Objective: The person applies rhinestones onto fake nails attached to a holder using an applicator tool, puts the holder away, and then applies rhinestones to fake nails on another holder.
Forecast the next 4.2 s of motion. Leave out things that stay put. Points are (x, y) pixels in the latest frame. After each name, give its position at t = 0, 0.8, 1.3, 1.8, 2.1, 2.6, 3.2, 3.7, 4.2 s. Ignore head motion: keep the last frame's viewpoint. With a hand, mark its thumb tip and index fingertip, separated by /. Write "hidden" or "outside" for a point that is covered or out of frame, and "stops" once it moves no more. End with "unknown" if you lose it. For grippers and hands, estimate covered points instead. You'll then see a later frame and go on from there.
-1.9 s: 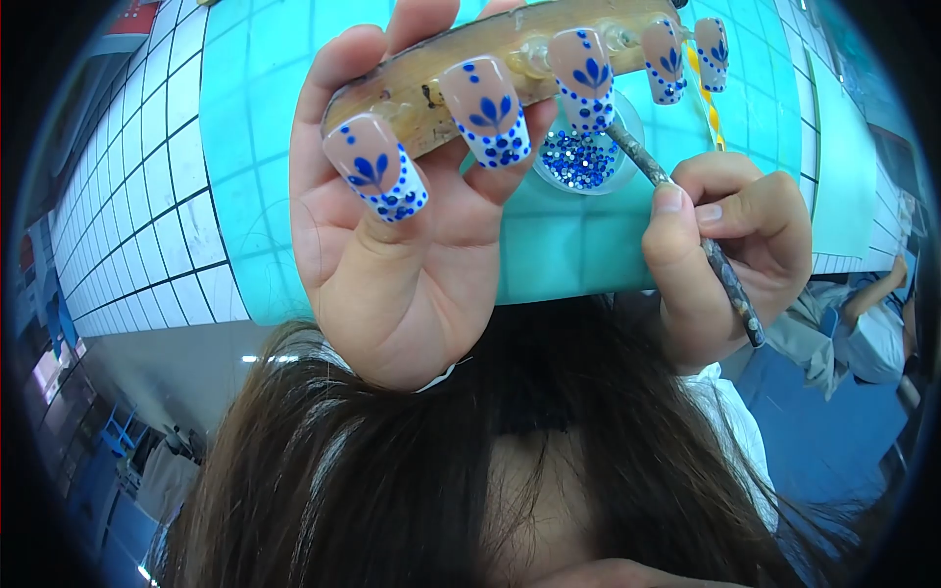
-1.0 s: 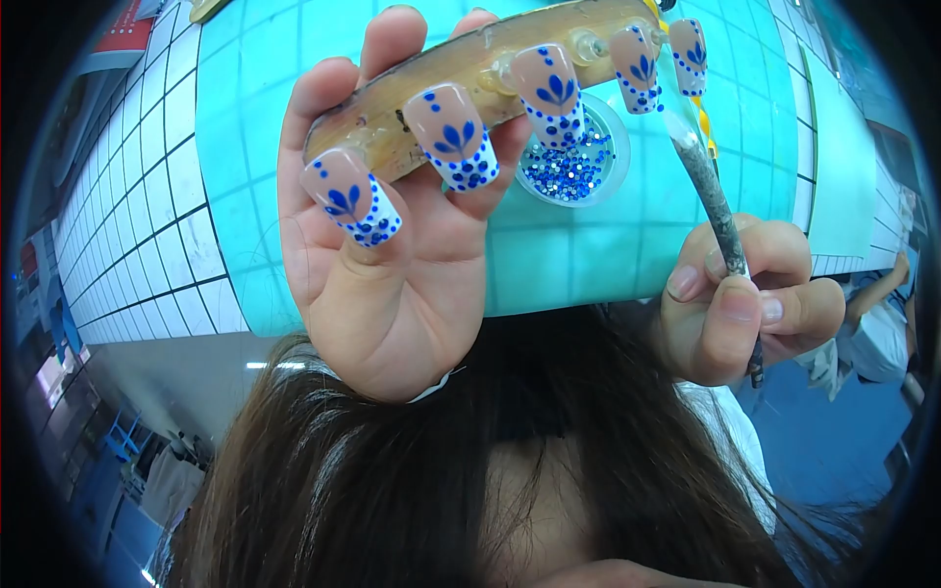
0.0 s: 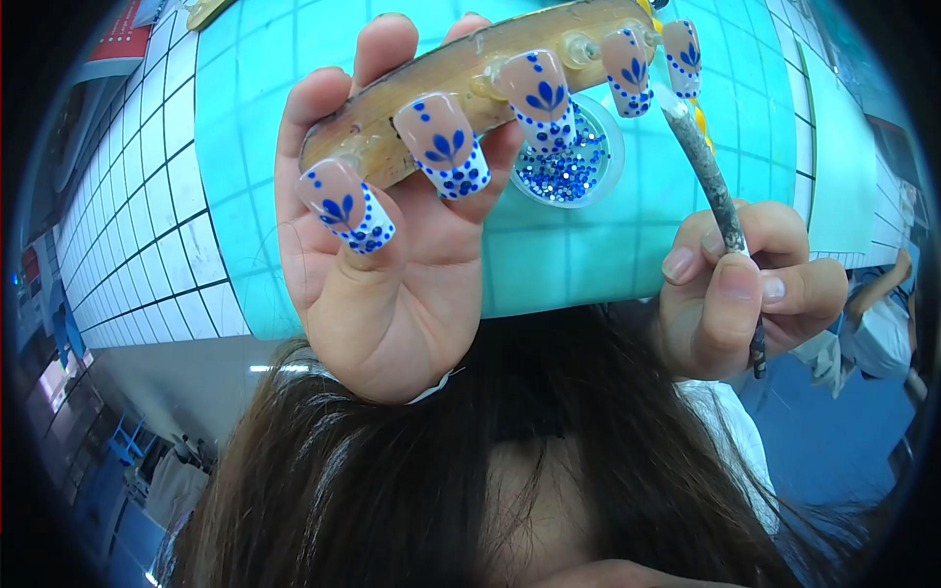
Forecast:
wooden holder with five blue-and-white fake nails: (478, 84) (471, 83) (445, 86) (381, 134) (400, 130) (403, 132) stops
gray rhinestone applicator pencil: (726, 220) (739, 229) (680, 228) (702, 240) (727, 246) (734, 253) (726, 253) (725, 262) (716, 257)
left hand: (339, 199)/(298, 85) (328, 198)/(293, 87) (385, 142)/(351, 60) (307, 220)/(333, 35) (411, 111)/(388, 11) unknown
right hand: (735, 264)/(774, 275) (767, 288)/(788, 293) (671, 222)/(718, 249) (680, 227)/(733, 248) (743, 263)/(785, 277) (779, 284)/(801, 276) (780, 271)/(780, 273) (761, 298)/(779, 306) (746, 302)/(773, 306)

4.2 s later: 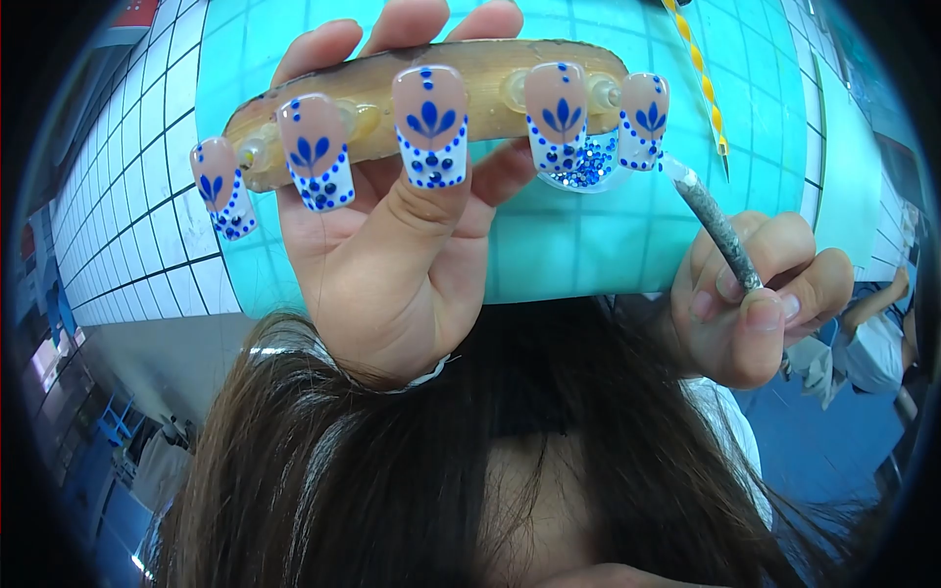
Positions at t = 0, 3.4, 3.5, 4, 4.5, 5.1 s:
wooden holder with five blue-and-white fake nails: (426, 96) hidden hidden (417, 115) stops
right hand: (762, 300)/(787, 306) (742, 292)/(772, 287) (748, 304)/(775, 296) (742, 313)/(777, 311) stops

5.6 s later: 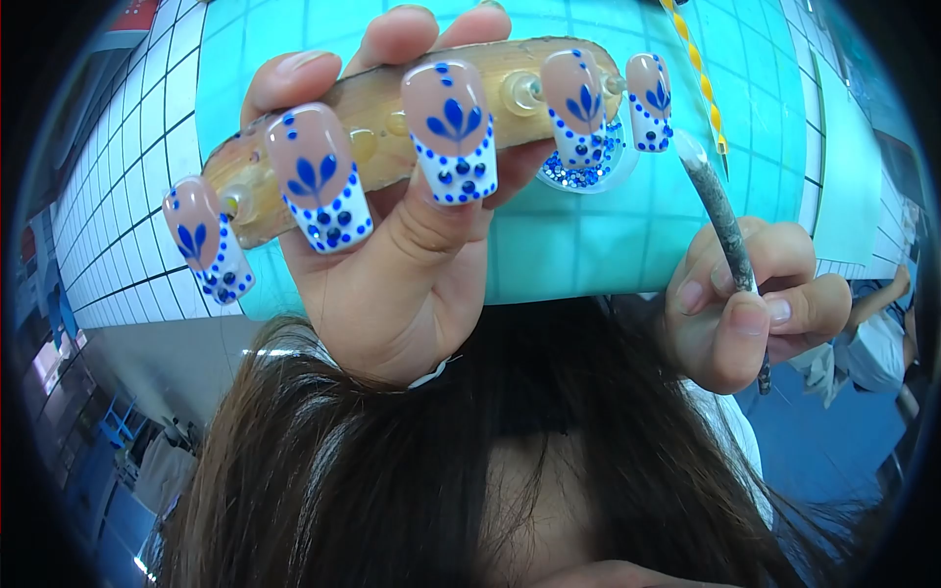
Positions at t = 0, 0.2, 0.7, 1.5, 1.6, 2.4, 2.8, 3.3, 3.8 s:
wooden holder with five blue-and-white fake nails: (415, 119) (415, 120) (417, 118) (421, 102) (407, 97) (107, 129) (100, 119) (112, 73) (94, 98)
gray rhinestone applicator pencil: (737, 256) (741, 262) (713, 258) (780, 269) (780, 282) (759, 373) (750, 373) (734, 361) (728, 344)
left hand: (421, 177)/(310, 61) (439, 176)/(316, 61) (436, 176)/(299, 76) (432, 161)/(325, 26) (419, 164)/(299, 30) (63, 240)/(58, 204) (89, 159)/(75, 160) unknown
right hand: (747, 298)/(780, 305) (752, 314)/(783, 309) (717, 302)/(765, 309) (796, 305)/(821, 301) (797, 305)/(820, 305) (778, 356)/(792, 366) (760, 358)/(776, 369) (742, 343)/(764, 354) (728, 324)/(759, 337)

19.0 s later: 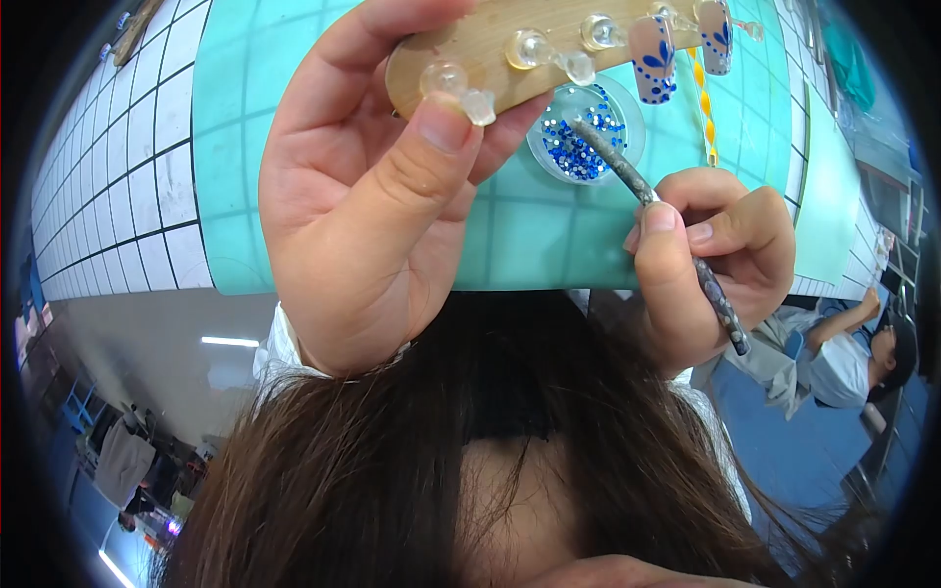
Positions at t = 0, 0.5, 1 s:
gray rhinestone applicator pencil: (673, 232) (676, 229) (759, 237)
right hand: (661, 215)/(709, 236) (661, 214)/(712, 236) (782, 263)/(801, 273)

